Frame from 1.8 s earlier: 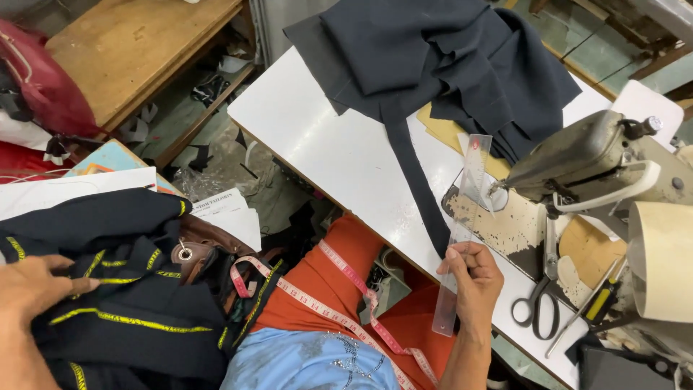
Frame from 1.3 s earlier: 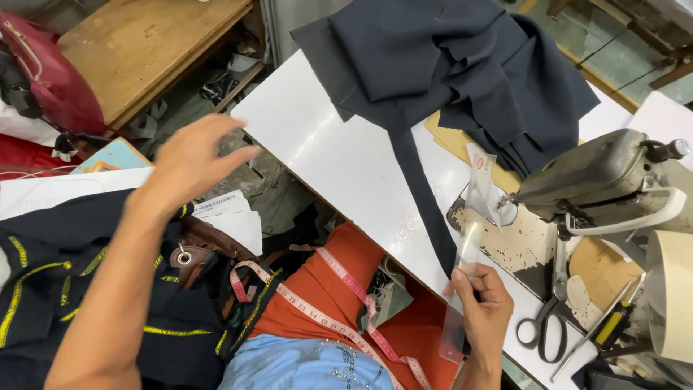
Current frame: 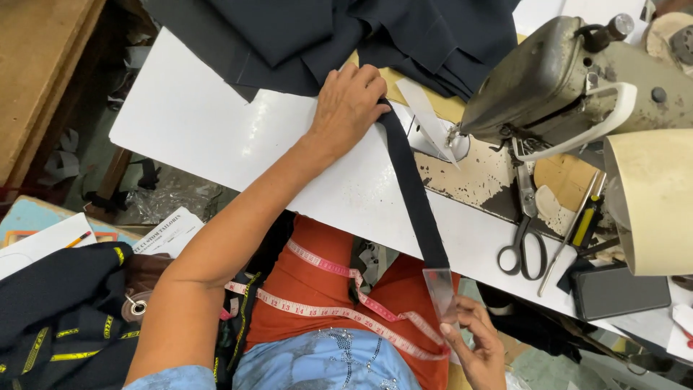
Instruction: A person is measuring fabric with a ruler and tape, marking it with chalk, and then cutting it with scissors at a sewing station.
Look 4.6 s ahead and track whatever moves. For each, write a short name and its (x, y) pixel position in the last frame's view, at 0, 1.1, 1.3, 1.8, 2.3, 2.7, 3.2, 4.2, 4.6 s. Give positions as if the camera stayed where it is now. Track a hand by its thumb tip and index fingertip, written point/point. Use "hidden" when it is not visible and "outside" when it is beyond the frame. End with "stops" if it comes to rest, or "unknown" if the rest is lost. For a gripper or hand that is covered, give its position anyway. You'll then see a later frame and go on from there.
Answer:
clear plastic ruler: (445, 309) (385, 271) (377, 276) (383, 298) (412, 307) (435, 304) (440, 302) (413, 274) (416, 266)
narrow dark fabric strip: (413, 190) (377, 172) (376, 178) (378, 167) (370, 144) (372, 146) (373, 143) (370, 142) (371, 134)
left hand: (386, 107)/(376, 97) (358, 41)/(366, 42) (370, 127)/(373, 112) (372, 160)/(374, 134) (373, 184)/(374, 151) (372, 187)/(374, 152) stops
right hand: (443, 326)/(440, 321) (383, 303)/(383, 299) (381, 308)/(381, 304) (396, 333)/(396, 332) (422, 335)/(421, 333) (441, 323)/(437, 325) (440, 319)/(435, 319) (413, 315)/(410, 311) (422, 314)/(413, 301)

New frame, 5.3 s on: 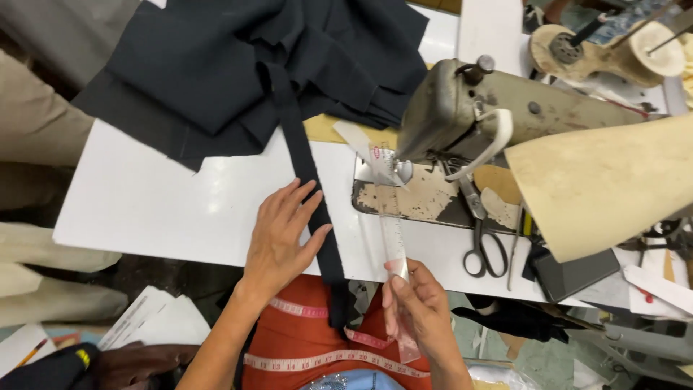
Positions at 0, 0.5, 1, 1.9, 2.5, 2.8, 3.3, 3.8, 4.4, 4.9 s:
clear plastic ruler: (394, 252) (389, 260) (423, 287) (397, 343) (353, 298) (329, 285) (327, 281) (334, 284) (328, 275) (255, 260)
left hand: (327, 226)/(321, 195) (328, 227)/(322, 200) (320, 219)/(315, 195) (320, 235)/(322, 220) (307, 236)/(313, 211) (297, 234)/(298, 207) (325, 250)/(315, 220) (329, 253)/(321, 220) (329, 296)/(311, 262) (211, 269)/(232, 264)
right hand: (395, 281)/(385, 270) (389, 286)/(380, 276) (447, 349)/(429, 316) (412, 355)/(385, 368) (355, 340)/(363, 293) (335, 329)/(341, 285) (342, 320)/(341, 284) (341, 296)/(338, 267) (341, 291)/(338, 260) (341, 287)/(332, 268)

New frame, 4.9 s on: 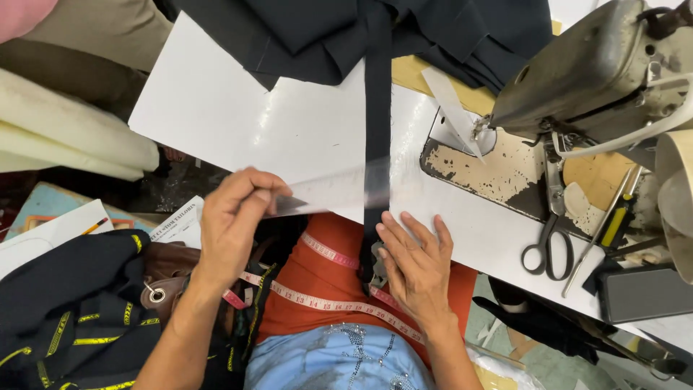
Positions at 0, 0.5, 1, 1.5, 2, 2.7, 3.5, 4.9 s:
clear plastic ruler: (309, 196) (350, 181) (368, 186) (367, 192) (373, 195) (376, 185) (377, 193) (379, 182)
left hand: (265, 193)/(285, 194) (363, 179)/(372, 176) (377, 182)/(390, 152) (371, 237)/(368, 166) (377, 243)/(378, 171) (383, 235)/(380, 166) (382, 231)/(379, 156) (382, 225)/(381, 152)
right hand: (385, 247)/(381, 226) (399, 246)/(395, 220) (394, 245)/(393, 220) (396, 246)/(388, 229) (388, 243)/(386, 225) (395, 243)/(386, 228) (400, 246)/(389, 230) (402, 246)/(390, 233)

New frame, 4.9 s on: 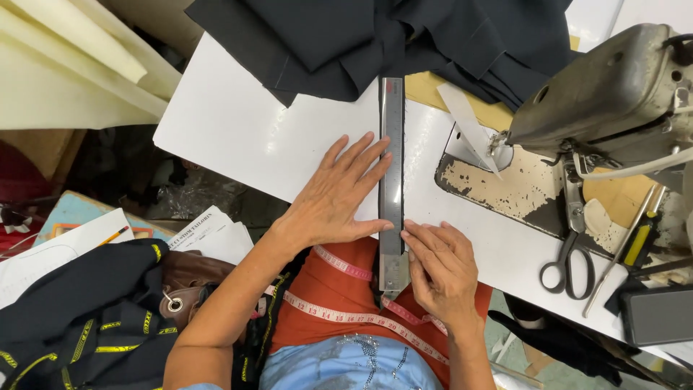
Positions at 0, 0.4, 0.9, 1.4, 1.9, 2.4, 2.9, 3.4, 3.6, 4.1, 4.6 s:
right hand: (414, 247)/(402, 234) (415, 249)/(403, 235) (413, 249)/(403, 235) (415, 247)/(403, 234) (416, 247)/(405, 234) (417, 249)/(406, 237) (418, 248)/(406, 237) (419, 253)/(411, 234) (469, 252)/(472, 229) (570, 235)/(576, 217) (594, 227)/(614, 212)

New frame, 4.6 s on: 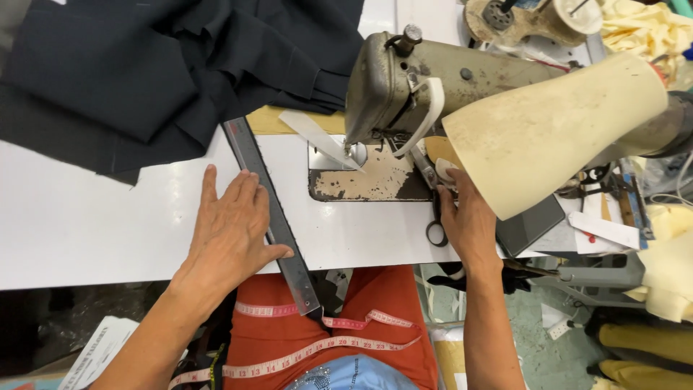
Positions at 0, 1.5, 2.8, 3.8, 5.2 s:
clear plastic ruler: (272, 216) (271, 217) (270, 215) (268, 219) (277, 255)
round cream tailor's chalk: (446, 170) (309, 236) (301, 245) (271, 177) (307, 198)
left hand: (288, 257)/(259, 193) (292, 257)/(260, 197) (289, 259)/(254, 200) (286, 261)/(257, 199) (293, 298)/(266, 231)
right hand: (443, 186)/(451, 168) (305, 231)/(300, 221) (294, 240)/(288, 230) (263, 169)/(258, 162) (303, 193)/(302, 179)

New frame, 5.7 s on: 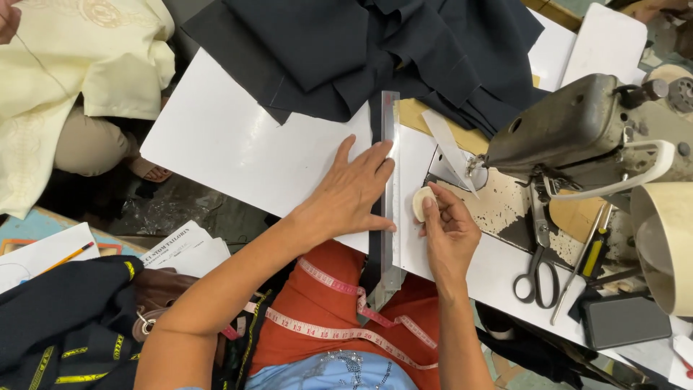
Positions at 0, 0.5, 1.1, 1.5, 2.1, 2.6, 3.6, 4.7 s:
clear plastic ruler: (390, 192) (391, 253) (382, 219) (383, 216) (382, 215) (380, 222) (380, 198) (380, 191)
narrow dark fabric strip: (377, 200) (382, 247) (388, 237) (383, 234) stops
round cream tailor's chalk: (423, 204) (423, 206) (409, 211) (405, 203) (405, 203) (402, 204) (400, 207) (399, 187)
left hand: (393, 232)/(390, 165) (391, 298)/(391, 224) (385, 263)/(383, 194) (386, 260)/(383, 193) (384, 259)/(382, 192) (387, 242)/(386, 178) (385, 212)/(385, 148) (390, 211)/(383, 149)
right hand: (427, 200)/(431, 185) (427, 199)/(430, 187) (413, 204)/(416, 191) (409, 198)/(412, 184) (408, 198)/(410, 185) (401, 199)/(401, 187) (396, 206)/(396, 191) (398, 180)/(396, 169)

